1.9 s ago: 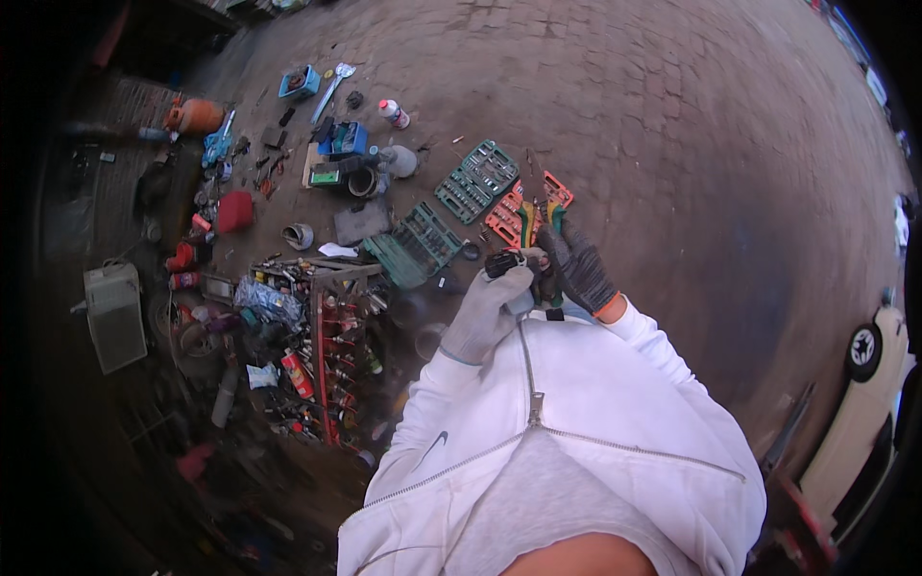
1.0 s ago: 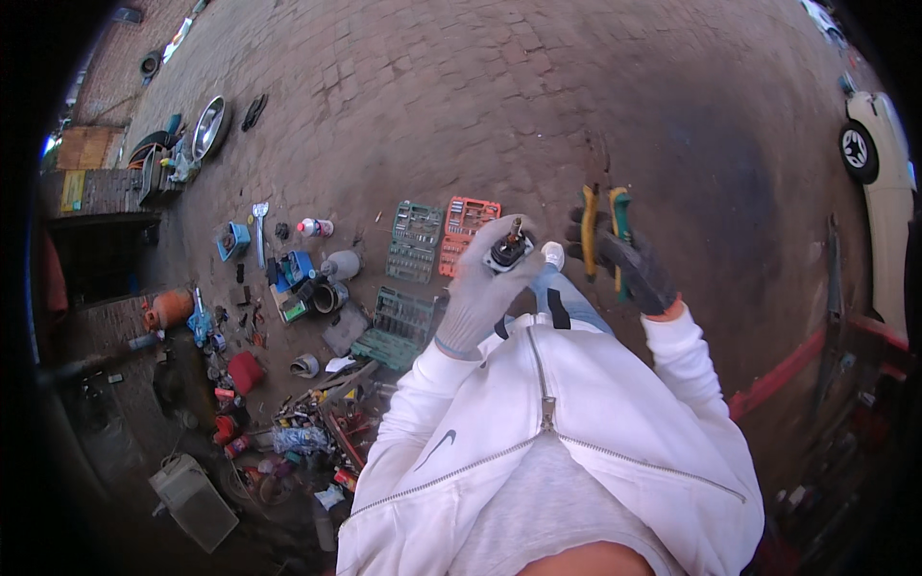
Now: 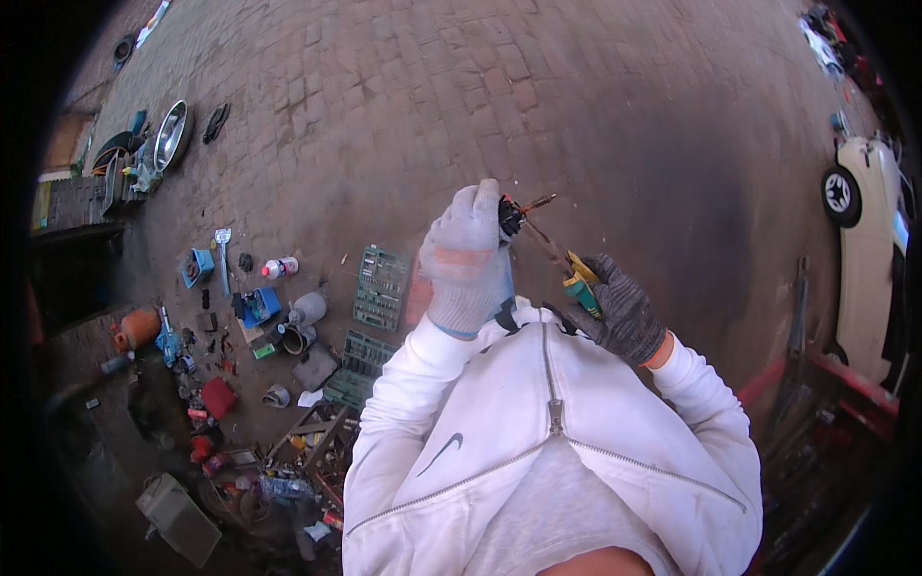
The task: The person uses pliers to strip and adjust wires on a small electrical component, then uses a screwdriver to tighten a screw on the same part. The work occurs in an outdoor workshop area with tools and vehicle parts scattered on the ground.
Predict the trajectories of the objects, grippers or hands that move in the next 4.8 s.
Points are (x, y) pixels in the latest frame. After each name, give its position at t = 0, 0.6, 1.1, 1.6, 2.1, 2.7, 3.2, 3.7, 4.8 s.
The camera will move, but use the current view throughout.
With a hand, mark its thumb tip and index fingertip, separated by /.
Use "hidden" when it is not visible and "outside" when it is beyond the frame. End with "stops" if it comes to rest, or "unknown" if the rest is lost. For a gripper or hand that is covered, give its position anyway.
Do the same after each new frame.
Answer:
small silver and black electric motor: (509, 217) (424, 75) (329, 27) (284, 31) (251, 31) (238, 36) (240, 34) (232, 28) (241, 56)
green and yellow handled pliers: (569, 269) (473, 98) (381, 20) (330, 1) (293, 5) (279, 11) (279, 6) outside (272, 33)
left hand: (497, 225)/(491, 191) (403, 85)/(401, 58) (327, 36)/(318, 24) (288, 34)/(278, 29) (255, 33)/(248, 28) (239, 40)/(232, 36) (241, 38)/(235, 34) (235, 32)/(228, 25) (242, 54)/(243, 62)
right hand: (566, 310)/(570, 275) (470, 128)/(476, 144) (389, 30)/(389, 38) outside/(342, 5) (300, 7)/(295, 10) (285, 14)/(277, 22) outside/(284, 16) outside (278, 35)/(279, 30)

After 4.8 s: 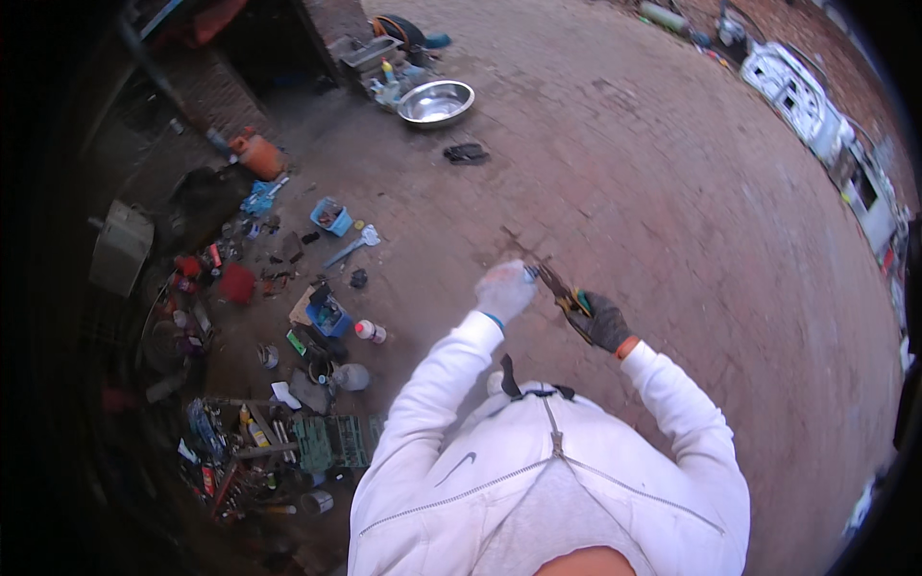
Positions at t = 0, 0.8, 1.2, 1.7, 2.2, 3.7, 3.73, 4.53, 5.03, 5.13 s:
small silver and black electric motor: (529, 272) (624, 309) (649, 309) (694, 246) (735, 250) (751, 246) (751, 247) (753, 252) (728, 261) (720, 267)
green and yellow handled pliers: (566, 295) (646, 353) (670, 350) (701, 297) (733, 304) (755, 293) (753, 294) (751, 300) (731, 303) (724, 306)
left hand: (531, 279)/(523, 277) (621, 322)/(617, 305) (645, 317)/(642, 303) (688, 251)/(695, 238) (728, 251)/(739, 242) (744, 248)/(751, 236) (743, 249)/(751, 237) (747, 257)/(750, 247) (726, 273)/(726, 266) (718, 278)/(717, 270)
right hand: (566, 311)/(573, 297) (637, 375)/(643, 360) (660, 368)/(669, 360) (691, 306)/(691, 301) (724, 308)/(734, 303) (748, 291)/(759, 293) (745, 292)/(757, 295) (741, 297)/(752, 301) (722, 297)/(724, 304) (718, 301)/(719, 309)

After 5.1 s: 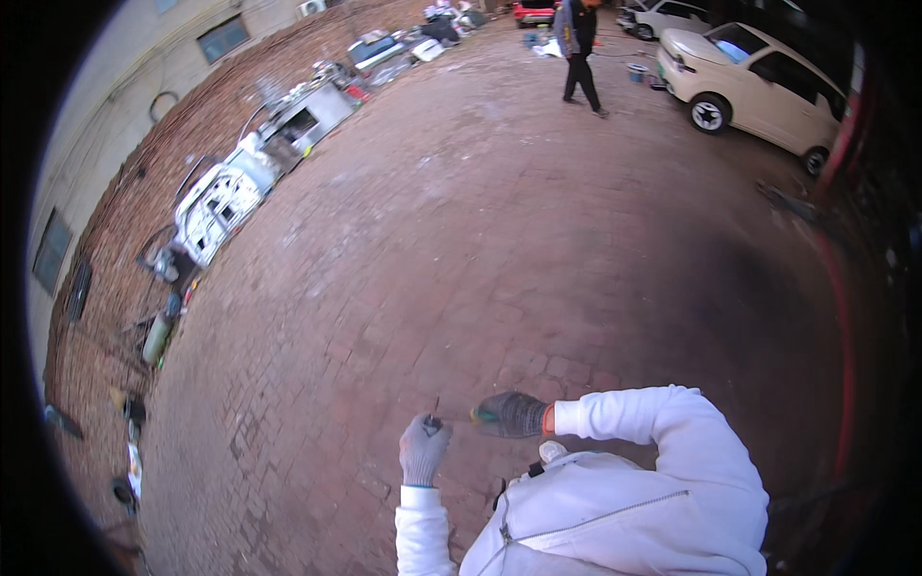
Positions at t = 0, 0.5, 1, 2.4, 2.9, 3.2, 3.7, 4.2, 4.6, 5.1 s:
small silver and black electric motor: (432, 423) (430, 426) (402, 450) (379, 449) (379, 449) (371, 450) (373, 450) (370, 451) (369, 451) (391, 472)
green and yellow handled pliers: (480, 415) (484, 422) (484, 431) (459, 449) (470, 448) (468, 438) (463, 443) (460, 447) (452, 438) (411, 432)
left hand: (448, 429)/(436, 423) (447, 427)/(410, 414) (402, 434)/(437, 407) (349, 447)/(360, 418) (353, 445)/(361, 414) (339, 448)/(355, 419) (335, 451)/(357, 423) (335, 462)/(360, 421) (340, 465)/(360, 427) (363, 484)/(377, 454)
right hand: (478, 430)/(483, 418) (482, 435)/(490, 426) (482, 447)/(484, 441) (477, 456)/(461, 461) (468, 447)/(458, 462) (478, 455)/(466, 438) (472, 458)/(455, 443) (470, 463)/(453, 451) (477, 467)/(452, 458) (408, 445)/(399, 448)

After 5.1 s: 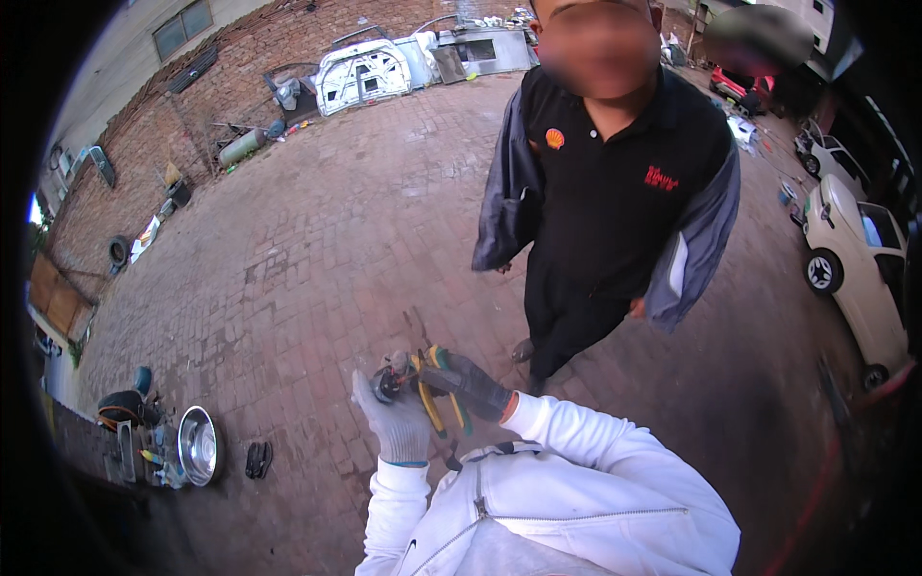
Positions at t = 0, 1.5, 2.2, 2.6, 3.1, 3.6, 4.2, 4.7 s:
small silver and black electric motor: (386, 383) (319, 406) (342, 403) (341, 398) (350, 384) (354, 396) (357, 402) (351, 397)
green and yellow handled pliers: (431, 361) (421, 403) (426, 422) (428, 417) (433, 411) (439, 420) (449, 428) (450, 417)
left hand: (354, 377)/(386, 361) (290, 404)/(313, 382) (330, 397)/(320, 381) (326, 392)/(330, 376) (335, 375)/(342, 361) (347, 378)/(348, 369) (321, 394)/(340, 379) (307, 386)/(332, 369)
right hand: (422, 370)/(410, 368) (443, 441)/(412, 413) (444, 450)/(426, 421) (444, 449)/(426, 426) (437, 440)/(424, 417) (447, 454)/(443, 441) (464, 463)/(444, 454) (473, 462)/(450, 445)

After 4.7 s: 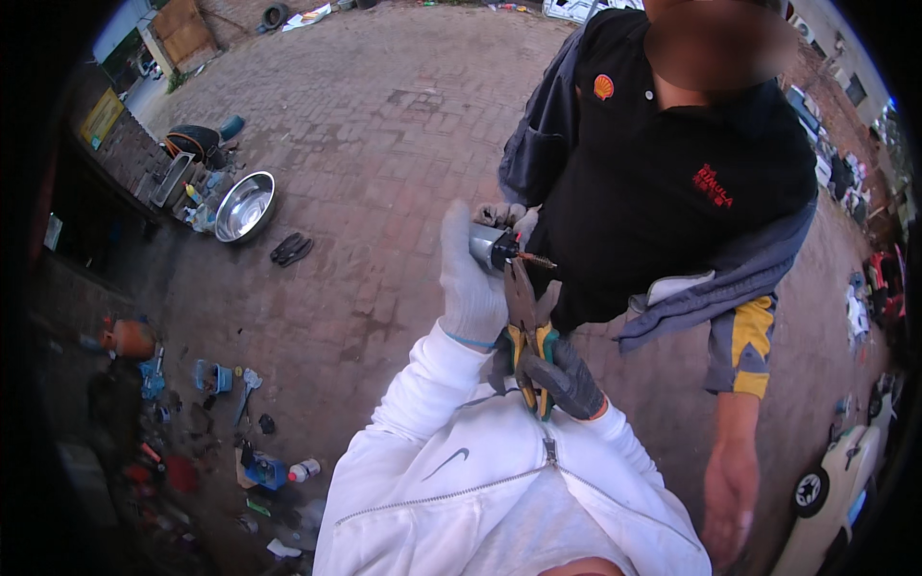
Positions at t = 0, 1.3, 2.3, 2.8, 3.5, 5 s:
small silver and black electric motor: (490, 246) (505, 249) (493, 244) (491, 241) (490, 245) (470, 238)
green and yellow handled pliers: (532, 331) (548, 334) (558, 341) (567, 346) (557, 345) (554, 339)
left hand: (456, 206)/(491, 209) (465, 204)/(509, 212) (459, 194)/(515, 207) (463, 188)/(520, 210) (459, 191)/(513, 212) (432, 180)/(490, 212)
right hand: (517, 384)/(512, 355) (523, 368)/(523, 345) (548, 367)/(541, 351) (560, 367)/(548, 354) (549, 379)/(543, 362) (543, 365)/(554, 339)

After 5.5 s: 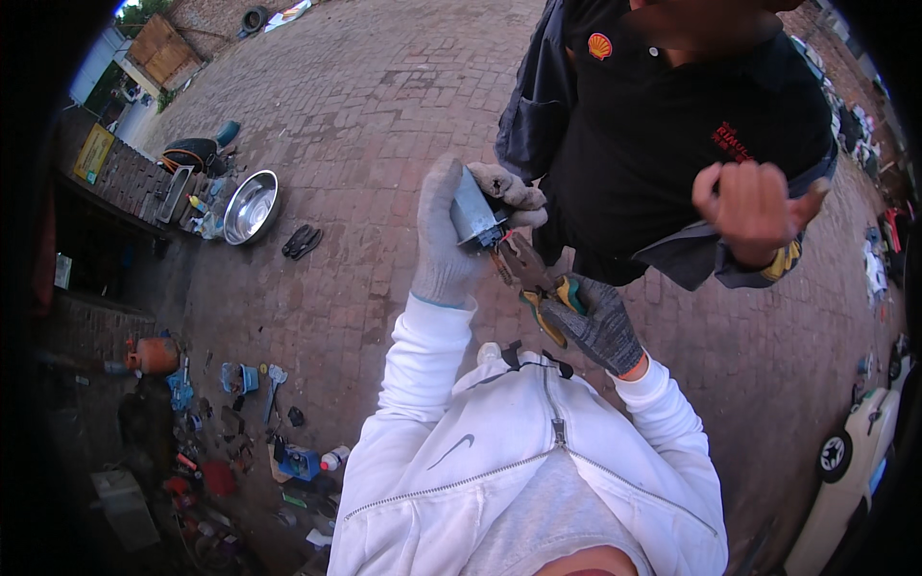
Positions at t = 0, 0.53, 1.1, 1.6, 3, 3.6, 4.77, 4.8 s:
small silver and black electric motor: (474, 213) (489, 224) (495, 219) (494, 217) (481, 220) (490, 230) (499, 234) (498, 234)
green and yellow handled pliers: (545, 288) (540, 299) (555, 304) (560, 294) (557, 287) (558, 293) (569, 303) (569, 304)
left hand: (442, 158)/(496, 186) (499, 162)/(523, 195) (489, 155)/(521, 195) (472, 156)/(513, 192) (450, 162)/(500, 189) (469, 171)/(508, 193) (478, 175)/(520, 211) (477, 176)/(521, 211)
right hand: (542, 316)/(547, 290) (551, 315)/(535, 302) (544, 334)/(533, 312) (544, 316)/(544, 272) (550, 309)/(555, 295) (554, 325)/(544, 312) (551, 327)/(553, 287) (551, 329)/(552, 289)

